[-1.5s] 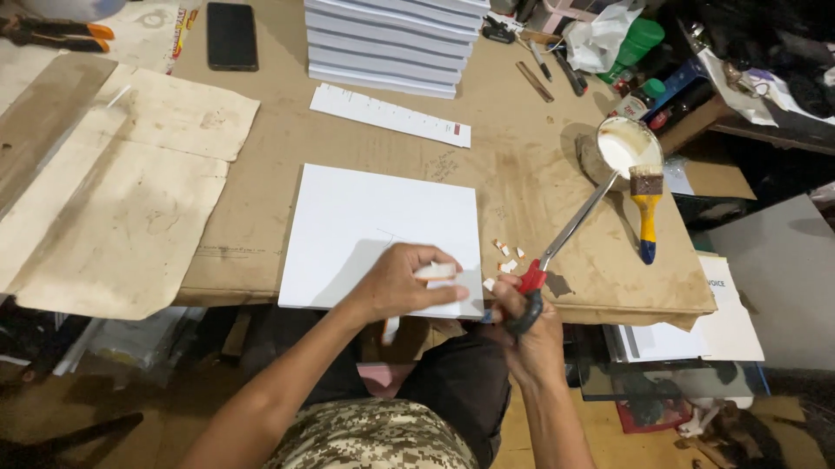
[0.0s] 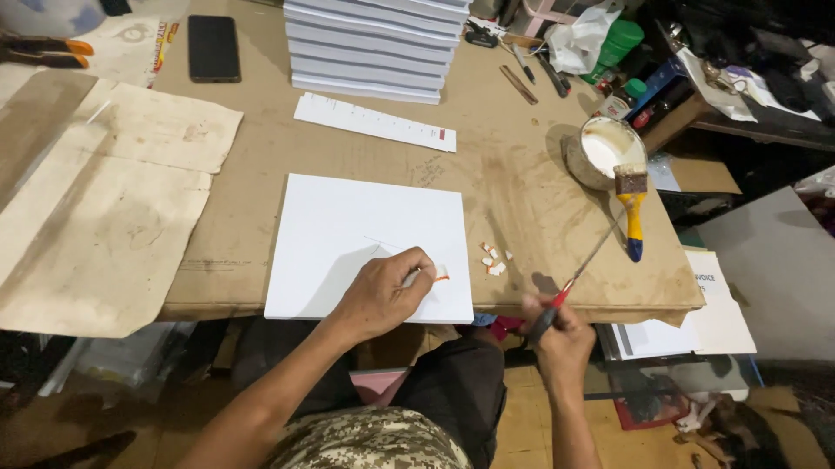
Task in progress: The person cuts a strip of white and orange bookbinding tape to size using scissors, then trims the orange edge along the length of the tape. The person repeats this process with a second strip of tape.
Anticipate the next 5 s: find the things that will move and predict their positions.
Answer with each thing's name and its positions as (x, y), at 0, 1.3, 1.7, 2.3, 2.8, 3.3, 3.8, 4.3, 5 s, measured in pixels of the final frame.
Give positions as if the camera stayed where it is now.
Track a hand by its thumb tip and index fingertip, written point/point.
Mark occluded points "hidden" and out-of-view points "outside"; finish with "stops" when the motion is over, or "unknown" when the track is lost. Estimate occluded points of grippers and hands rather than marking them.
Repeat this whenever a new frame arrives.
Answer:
red and black handled scissors: (566, 289) (461, 347) (463, 345) (465, 346) (465, 347) (471, 345) (470, 341) (498, 308) (505, 341)
white and orange bookbinding tape strip: (428, 274) (429, 295) (432, 295) (438, 291) (440, 290) (444, 284) (444, 278) (401, 317) (390, 316)
left hand: (430, 271)/(425, 289) (457, 294)/(455, 304) (457, 293)/(458, 303) (463, 290)/(461, 306) (464, 288)/(460, 305) (468, 285)/(465, 302) (468, 277)/(465, 294) (447, 252)/(452, 266) (453, 265)/(449, 284)
right hand: (526, 302)/(526, 302) (442, 391)/(451, 410) (443, 391)/(453, 411) (444, 389)/(459, 411) (445, 388)/(460, 408) (452, 386)/(461, 405) (448, 380)/(465, 404) (491, 330)/(483, 356) (507, 374)/(497, 398)

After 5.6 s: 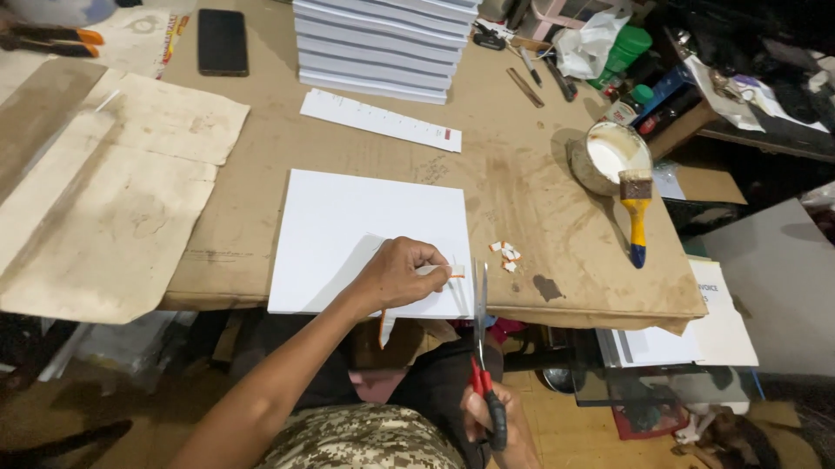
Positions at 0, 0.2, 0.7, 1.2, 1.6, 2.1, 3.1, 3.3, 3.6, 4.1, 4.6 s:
red and black handled scissors: (479, 356) (468, 357) (459, 337) stops
left hand: (445, 271)/(447, 286) (445, 272)/(447, 288) (448, 277)/(451, 290) (448, 278)/(450, 292) (446, 278)/(449, 293) (447, 278)/(451, 291) (446, 278)/(449, 294) (445, 277)/(447, 295) (448, 275)/(447, 293) (449, 283)/(450, 301) (451, 284)/(447, 304)
right hand: (467, 392)/(464, 409) (455, 395)/(458, 411) (442, 375)/(453, 394) (439, 374)/(452, 395) (440, 372)/(448, 390) (438, 371)/(449, 393) (437, 373)/(453, 396) (441, 374)/(454, 395) (437, 373)/(467, 397) (442, 376)/(453, 395) (435, 375)/(467, 402)

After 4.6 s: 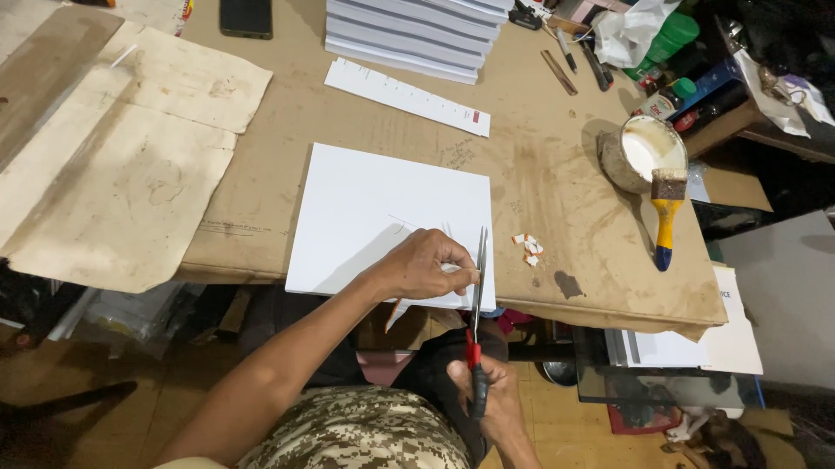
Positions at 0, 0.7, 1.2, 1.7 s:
red and black handled scissors: (474, 330) (471, 292) (541, 321) (609, 259)
white and orange bookbinding tape strip: (399, 307) (408, 301) (415, 306) (571, 276)
left hand: (476, 275)/(469, 294) (456, 229)/(457, 244) (453, 240)/(446, 258) (588, 244)/(590, 246)
right hand: (450, 364)/(480, 394) (481, 311)/(467, 345) (510, 345)/(522, 346) (597, 297)/(616, 293)

